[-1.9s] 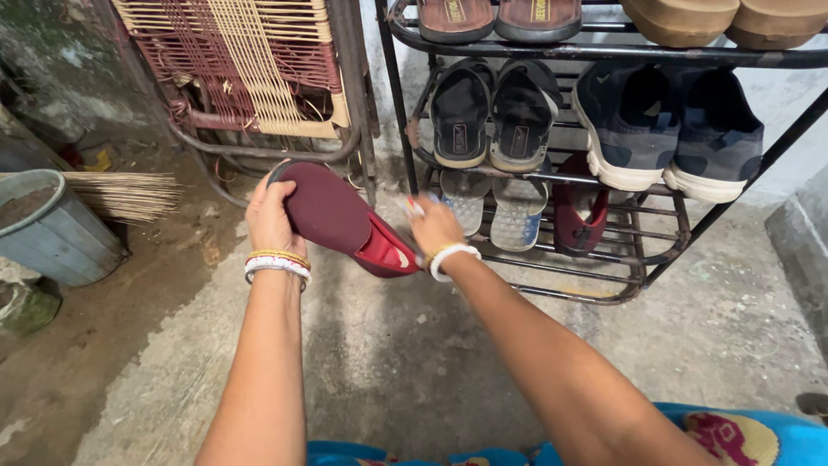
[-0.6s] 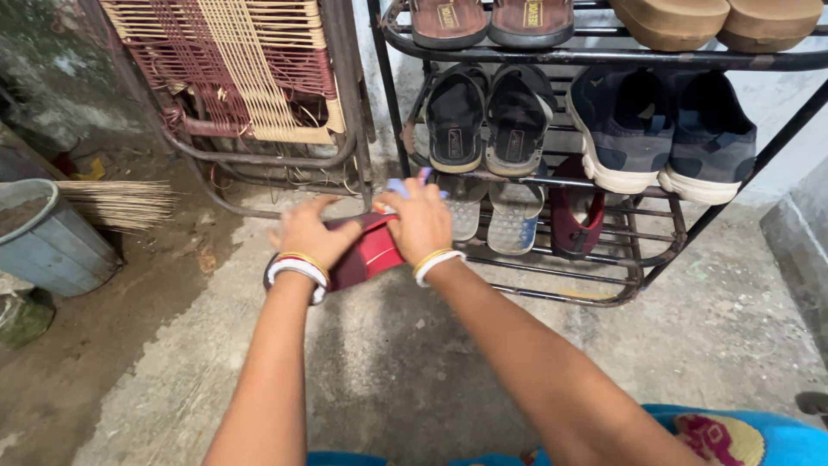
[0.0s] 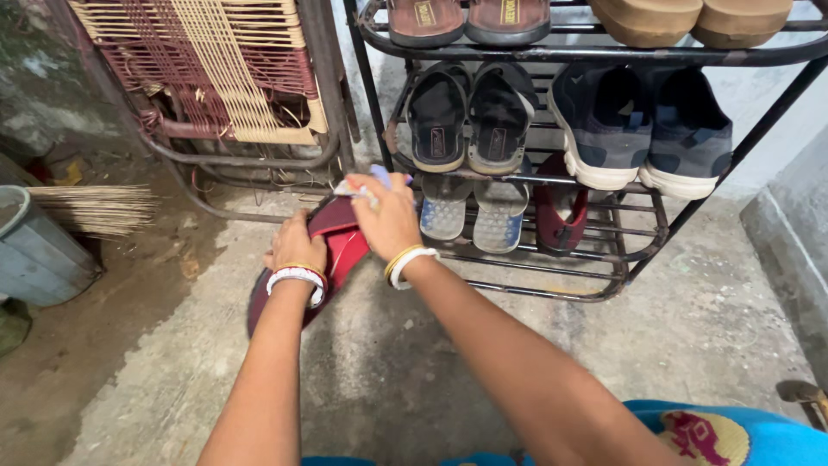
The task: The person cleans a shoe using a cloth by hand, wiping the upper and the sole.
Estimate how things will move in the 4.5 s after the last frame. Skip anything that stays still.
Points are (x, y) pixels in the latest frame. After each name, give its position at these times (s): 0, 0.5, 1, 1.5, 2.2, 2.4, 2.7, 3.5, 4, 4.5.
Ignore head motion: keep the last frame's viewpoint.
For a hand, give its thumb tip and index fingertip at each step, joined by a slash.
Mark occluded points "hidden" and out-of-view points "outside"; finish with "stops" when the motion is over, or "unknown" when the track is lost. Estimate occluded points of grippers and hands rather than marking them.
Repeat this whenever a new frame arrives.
maroon slip-on shoe: (326, 259) (334, 256) (311, 225) (305, 224) (362, 249) (345, 250) (340, 244) (349, 218) (335, 214) (326, 223)
colourful patterned cloth: (369, 185) (366, 150) (395, 206) (384, 225) (373, 193) (349, 204) (385, 183) (391, 197) (377, 182) (368, 172)
left hand: (319, 237)/(307, 211) (311, 219)/(300, 202) (274, 203)/(267, 193) (265, 201)/(255, 193) (320, 230)/(306, 187) (333, 239)/(323, 226) (315, 239)/(312, 226) (320, 230)/(314, 215) (312, 204)/(331, 202) (302, 203)/(300, 208)
right hand: (352, 207)/(347, 182) (367, 173)/(362, 141) (378, 219)/(375, 202) (369, 239)/(355, 223) (366, 228)/(349, 213) (345, 237)/(334, 227) (371, 218)/(359, 203) (370, 189)/(384, 168) (353, 193)/(365, 165) (341, 191)/(355, 167)

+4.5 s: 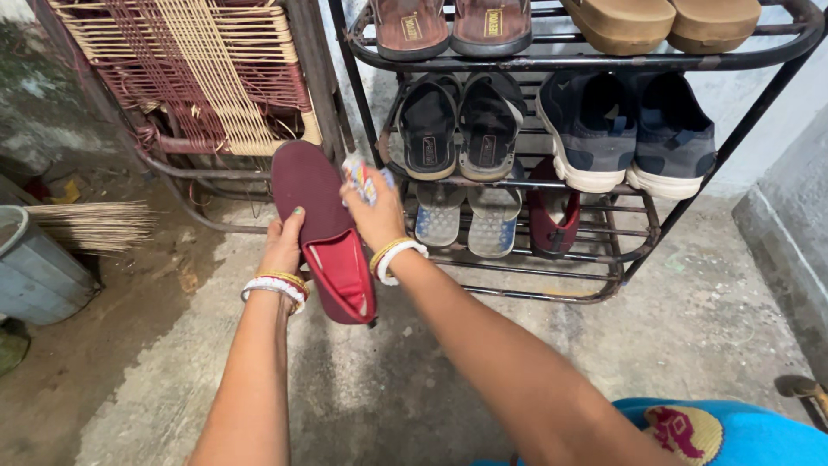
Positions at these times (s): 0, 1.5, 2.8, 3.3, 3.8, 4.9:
maroon slip-on shoe: (323, 230) (291, 200) (287, 202) (343, 221) (280, 198) (345, 244)
colourful patterned cloth: (364, 180) (352, 170) (331, 233) (346, 149) (381, 267) (336, 159)
left hand: (300, 211)/(299, 216) (269, 195)/(261, 194) (264, 202)/(254, 201) (323, 200)/(317, 187) (254, 200)/(245, 187) (322, 203)/(313, 198)
right hand: (338, 199)/(351, 175) (350, 192)/(348, 151) (343, 245)/(331, 239) (338, 189)/(320, 134) (369, 247)/(360, 238) (323, 203)/(301, 157)

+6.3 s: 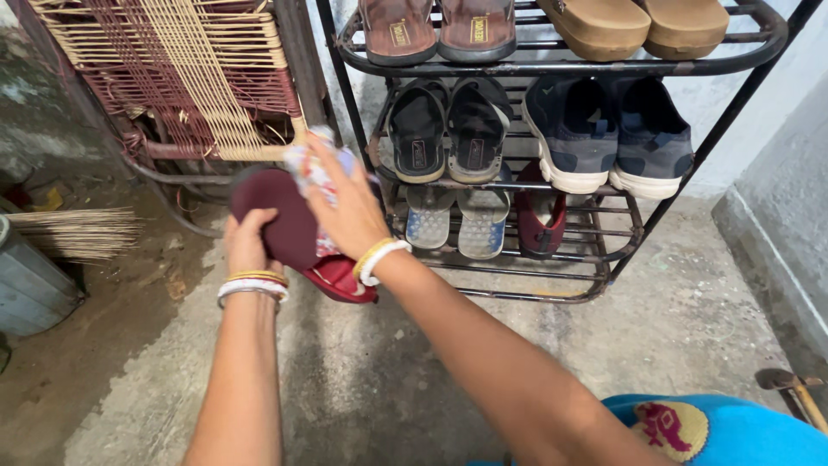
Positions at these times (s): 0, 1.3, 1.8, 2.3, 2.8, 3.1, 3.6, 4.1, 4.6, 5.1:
maroon slip-on shoe: (300, 236) (282, 230) (294, 231) (290, 235) (264, 228) (281, 233) (292, 219) (289, 231) (288, 235) (270, 228)
colourful patterned cloth: (321, 166) (352, 210) (349, 228) (272, 170) (319, 247) (351, 213) (335, 204) (284, 164) (272, 140) (355, 256)
left hand: (269, 210)/(259, 186) (246, 205)/(233, 194) (260, 204)/(250, 189) (272, 201)/(269, 195) (224, 211)/(220, 207) (243, 202)/(234, 198) (262, 197)/(254, 186) (267, 202)/(261, 186) (251, 206)/(242, 195) (222, 206)/(213, 190)
right hand: (315, 197)/(315, 145) (354, 222)/(340, 190) (339, 227)/(338, 198) (274, 208)/(249, 158) (339, 290)/(306, 285) (360, 234)/(337, 216) (332, 226)/(313, 190) (288, 195)/(250, 155) (266, 167)/(249, 133) (321, 219)/(325, 219)

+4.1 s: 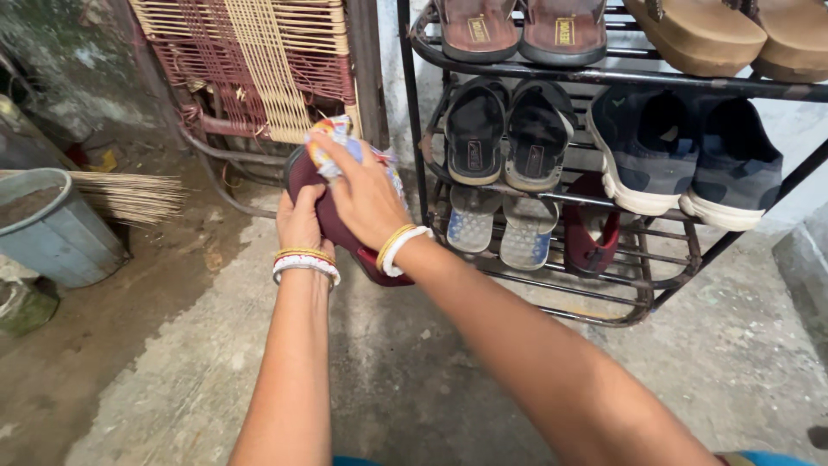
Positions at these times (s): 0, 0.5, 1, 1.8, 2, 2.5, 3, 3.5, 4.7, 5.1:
maroon slip-on shoe: (336, 217) (335, 221) (319, 212) (330, 225) (344, 233) (329, 218) (307, 217) (301, 222) (349, 239) (352, 238)
colourful patterned cloth: (344, 149) (334, 124) (396, 249) (354, 144) (343, 147) (387, 184) (319, 212) (386, 236) (346, 170) (351, 148)
left hand: (319, 186)/(314, 169) (302, 188)/(295, 176) (276, 185)/(268, 169) (299, 192)/(292, 180) (320, 195)/(315, 175) (287, 188)/(283, 178) (253, 197)/(254, 191) (242, 203)/(239, 201) (328, 192)/(327, 186) (331, 192)/(329, 184)
right hand: (344, 181)/(313, 137) (325, 151)/(313, 114) (367, 208)/(370, 208) (362, 173)/(353, 128) (335, 182)/(318, 133) (383, 197)/(376, 165) (333, 257)/(284, 232) (391, 263)/(377, 257) (350, 212)/(323, 162) (356, 194)/(343, 141)

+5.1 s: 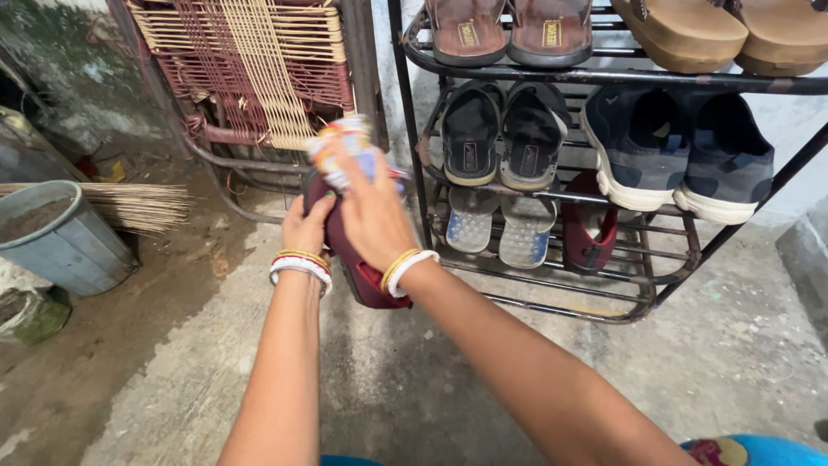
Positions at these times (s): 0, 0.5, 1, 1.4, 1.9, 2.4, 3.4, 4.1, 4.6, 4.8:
maroon slip-on shoe: (352, 239) (348, 225) (354, 231) (342, 221) (341, 238) (326, 220) (350, 233) stops
colourful patterned cloth: (347, 151) (405, 268) (359, 158) (395, 199) (381, 214) (364, 206) (388, 160) (397, 180) (425, 251) (397, 189)
left hand: (330, 195)/(329, 188) (312, 193)/(312, 177) (329, 198)/(330, 178) (305, 191)/(305, 176) (302, 203)/(301, 195) (299, 184)/(311, 191) (335, 201)/(329, 189) (330, 197)/(321, 180) (320, 198)/(310, 179) (325, 198)/(314, 181)
right hand: (353, 196)/(339, 145) (388, 228)/(387, 219) (353, 186)/(342, 149) (395, 207)/(385, 171) (349, 220)/(347, 175) (344, 233)/(336, 195) (383, 198)/(384, 146) (397, 208)/(387, 158) (415, 252)/(400, 227) (398, 211)/(388, 165)

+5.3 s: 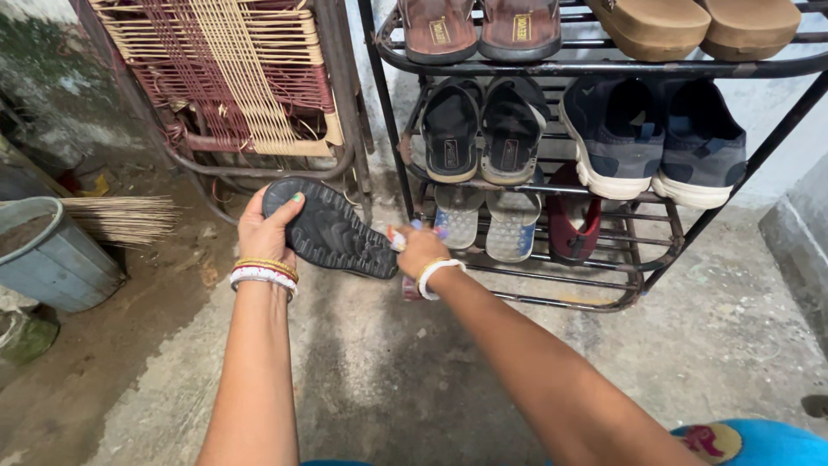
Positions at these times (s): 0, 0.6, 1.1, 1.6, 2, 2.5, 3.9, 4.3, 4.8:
maroon slip-on shoe: (330, 230) (313, 229) (317, 235) (347, 263) (339, 259) (335, 232) (319, 229) (303, 231) (335, 232)
colourful patterned cloth: (411, 243) (354, 225) (323, 211) (375, 243) (319, 161) (410, 240) (316, 225) (391, 229) (318, 203)
left hand: (299, 198)/(287, 183) (280, 202)/(263, 197) (286, 206)/(274, 210) (324, 220)/(319, 189) (308, 211)/(295, 197) (282, 196)/(269, 192) (249, 213)/(252, 210) (225, 217)/(221, 218) (279, 202)/(264, 199)
right hand: (402, 250)/(387, 221) (366, 255)/(343, 211) (313, 267)/(298, 205) (344, 240)/(340, 200) (326, 211)/(320, 144) (405, 235)/(396, 212) (348, 265)/(289, 247) (401, 260)/(383, 253) (322, 250)/(289, 202)

